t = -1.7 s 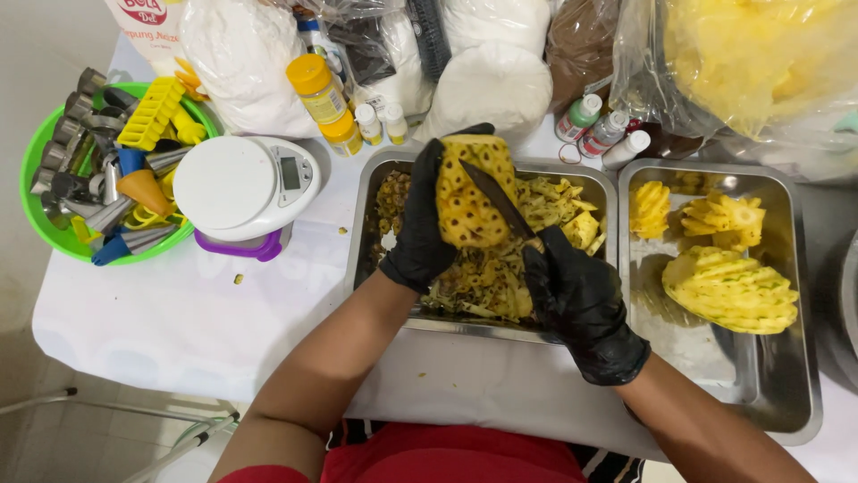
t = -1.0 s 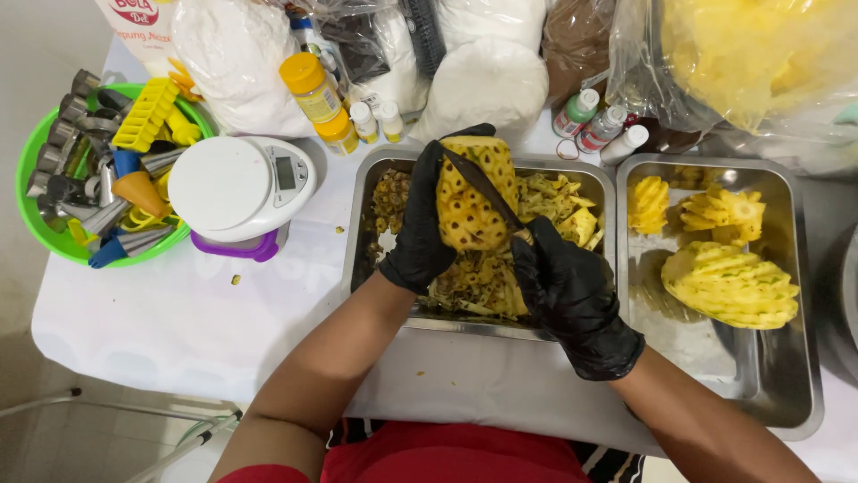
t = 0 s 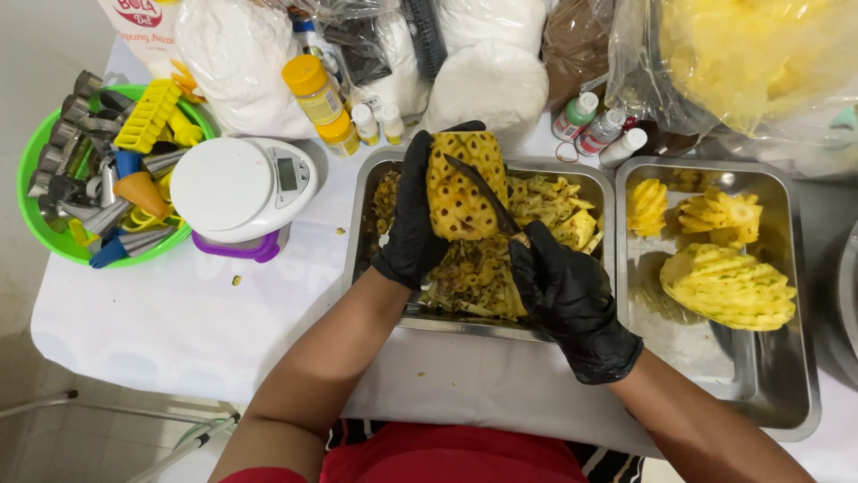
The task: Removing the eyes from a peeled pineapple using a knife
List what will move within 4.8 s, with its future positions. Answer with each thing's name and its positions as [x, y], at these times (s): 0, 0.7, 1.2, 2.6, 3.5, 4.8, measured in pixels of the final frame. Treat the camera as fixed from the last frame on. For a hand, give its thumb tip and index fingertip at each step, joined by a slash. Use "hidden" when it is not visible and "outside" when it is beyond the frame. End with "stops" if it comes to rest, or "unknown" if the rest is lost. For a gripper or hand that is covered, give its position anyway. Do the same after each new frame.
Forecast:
knife with wooden handle: [493, 201] [506, 214] [493, 214] [484, 206] [484, 209] [509, 210]
left hand: [417, 139]/[452, 117] [418, 153]/[439, 121] [413, 144]/[455, 128] [402, 138]/[453, 124] [409, 135]/[443, 120] [480, 195]/[444, 119]
right hand: [509, 270]/[536, 232] [514, 249]/[540, 219] [517, 268]/[538, 231] [514, 259]/[533, 225] [513, 266]/[536, 231] [529, 270]/[557, 225]

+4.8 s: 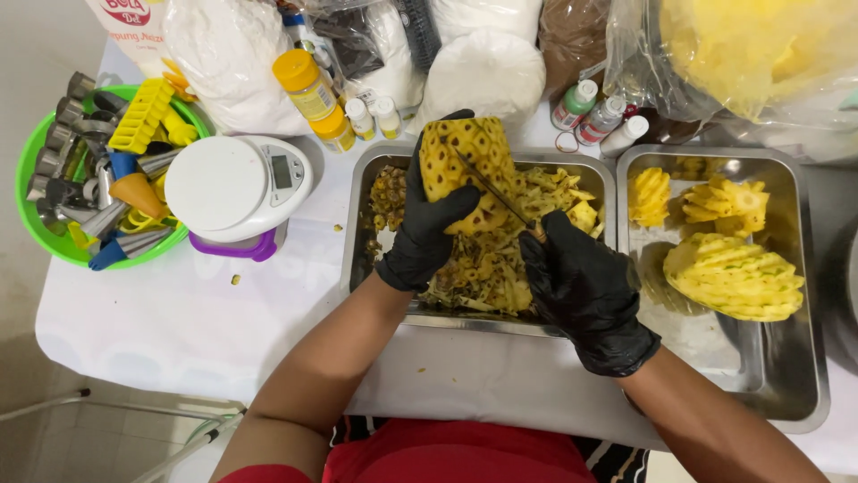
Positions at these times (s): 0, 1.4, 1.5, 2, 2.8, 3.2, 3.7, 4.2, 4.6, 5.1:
peeled pineapple with dark eyes: [468, 174] [477, 173] [479, 178] [478, 174] [478, 177] [479, 178] [480, 180] [472, 179] [477, 186] [481, 187]
knife with wooden handle: [505, 201] [497, 179] [500, 185] [505, 179] [508, 177] [511, 180] [527, 178] [519, 184] stops
left hand: [473, 187]/[435, 111] [481, 185]/[456, 127] [488, 192]/[454, 121] [487, 194]/[458, 127] [501, 192]/[466, 125] [495, 188]/[461, 121] [482, 197]/[469, 128] [473, 189]/[463, 129] [494, 201]/[456, 116] [495, 208]/[458, 119]
right hand: [527, 262]/[554, 216] [516, 234]/[549, 200] [518, 244]/[550, 209] [511, 242]/[543, 195] [526, 231]/[542, 204] [536, 230]/[538, 205] [538, 229]/[558, 194] [515, 227]/[545, 196] [514, 235]/[546, 199] [518, 244]/[556, 204]

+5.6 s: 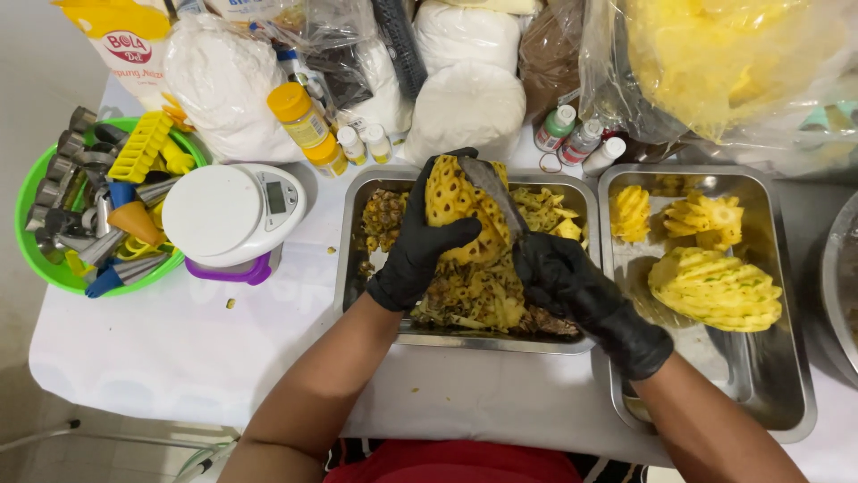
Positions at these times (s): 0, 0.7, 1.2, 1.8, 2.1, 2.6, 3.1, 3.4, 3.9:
peeled pineapple with dark eyes: [466, 208] [487, 204] [484, 205] [489, 224] [476, 220] [471, 211] [472, 205] stops
knife with wooden handle: [503, 205] [561, 181] [564, 191] [640, 198] [585, 216] [502, 225] [501, 225] [495, 215] [498, 211]
left hand: [479, 222]/[447, 144] [521, 260]/[478, 155] [515, 252]/[478, 155] [500, 257]/[483, 164] [477, 225]/[486, 164] [491, 248]/[448, 153] [510, 250]/[455, 153] [503, 247]/[463, 163] [505, 248]/[461, 162]
right hand: [522, 258]/[563, 211] [494, 244]/[538, 210] [527, 249]/[557, 218] [547, 241]/[587, 214] [549, 253]/[588, 217] [517, 263]/[546, 233] [507, 270]/[542, 234] [518, 262]/[538, 231] [509, 277]/[534, 239]

